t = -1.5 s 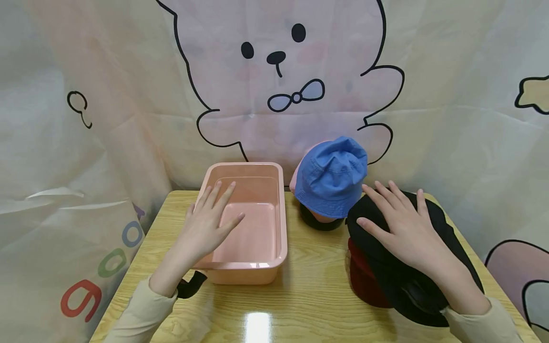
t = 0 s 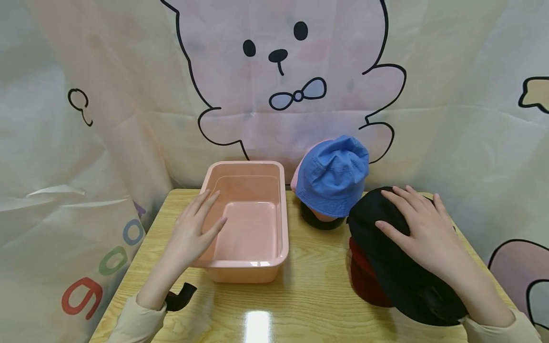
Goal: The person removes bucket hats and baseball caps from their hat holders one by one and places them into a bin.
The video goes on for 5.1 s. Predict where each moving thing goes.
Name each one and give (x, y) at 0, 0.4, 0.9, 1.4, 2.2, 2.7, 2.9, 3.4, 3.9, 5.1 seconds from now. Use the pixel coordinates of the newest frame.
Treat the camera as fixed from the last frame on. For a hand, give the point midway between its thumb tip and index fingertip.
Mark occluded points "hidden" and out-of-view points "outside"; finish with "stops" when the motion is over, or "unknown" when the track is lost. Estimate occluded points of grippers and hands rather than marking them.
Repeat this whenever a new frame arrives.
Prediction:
left hand: (225, 206) (221, 206) (213, 208) (206, 210) (196, 214) (189, 215) (188, 216) (190, 219) (192, 224) (190, 231)
right hand: (385, 209) (388, 210) (393, 211) (400, 210) (415, 207) (418, 207) (419, 207) (422, 207) (425, 208) (427, 209)

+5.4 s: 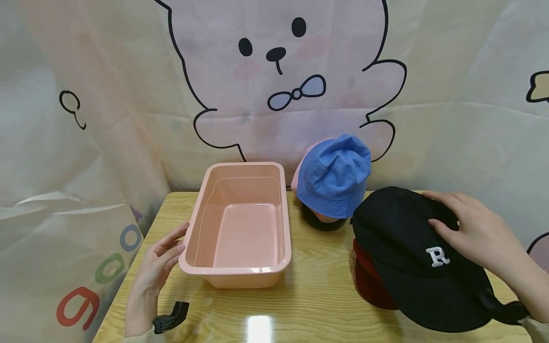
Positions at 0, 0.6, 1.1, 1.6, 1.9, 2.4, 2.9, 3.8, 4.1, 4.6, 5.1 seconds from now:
black baseball cap with white R: (420, 257) (420, 258) (421, 258) (420, 259) (418, 259) (417, 256) (414, 256) (390, 255) (378, 252) (361, 243) (340, 233)
right hand: (433, 208) (437, 206) (444, 211) (447, 219) (449, 223) (449, 231) (443, 229) (427, 228) (417, 225) (400, 212) (380, 197)

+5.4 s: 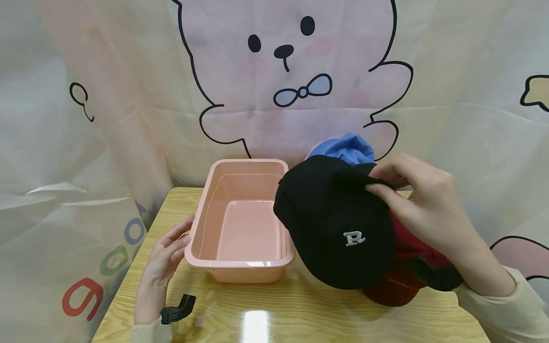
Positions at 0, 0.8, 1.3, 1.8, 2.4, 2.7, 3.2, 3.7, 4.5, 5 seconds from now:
black baseball cap with white R: (336, 221) (306, 208) (290, 199) (269, 191) (253, 188) (249, 190) (245, 194) (245, 198) (249, 208) (249, 215)
right hand: (376, 186) (347, 167) (326, 157) (303, 149) (284, 149) (278, 152) (271, 158) (269, 163) (270, 175) (265, 182)

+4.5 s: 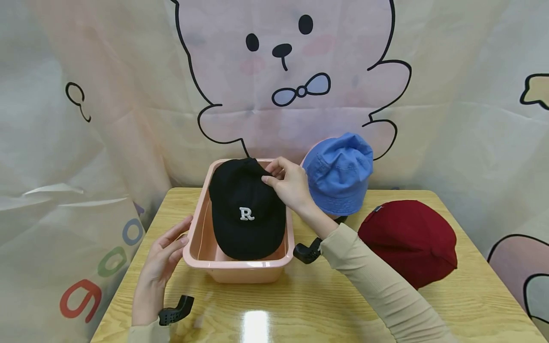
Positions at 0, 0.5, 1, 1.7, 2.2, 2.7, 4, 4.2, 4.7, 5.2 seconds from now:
black baseball cap with white R: (247, 208) (248, 215) (248, 219) (248, 222) (250, 224) stops
right hand: (268, 175) (264, 182) (263, 189) (264, 196) (266, 199) (266, 199) (263, 196) (264, 196) (268, 197) (278, 197)

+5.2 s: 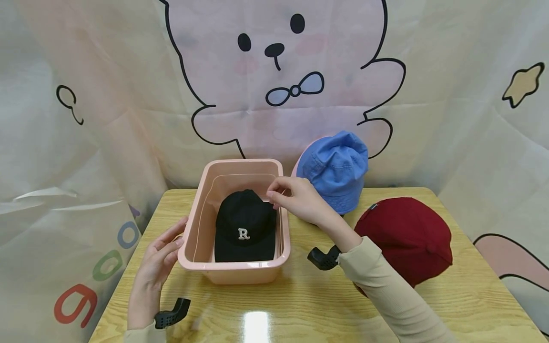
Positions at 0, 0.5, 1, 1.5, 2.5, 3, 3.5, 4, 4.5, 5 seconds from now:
right hand: (271, 197) (276, 199) (289, 199) (310, 202) (352, 214) (370, 220) (389, 226) (401, 232) (415, 236) (422, 239)

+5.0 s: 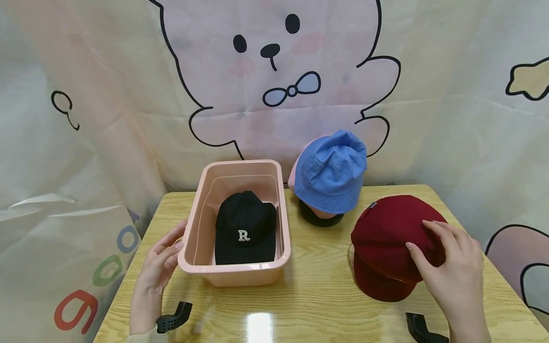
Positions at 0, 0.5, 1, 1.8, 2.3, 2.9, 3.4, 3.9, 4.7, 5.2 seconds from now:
dark red baseball cap: (398, 246) (398, 246) (397, 246) (398, 248) (398, 250) (397, 250) (398, 246) (394, 234) (396, 234) (404, 240)
right hand: (422, 236) (424, 236) (423, 237) (428, 238) (429, 235) (432, 227) (432, 217) (430, 210) (431, 211) (443, 213)

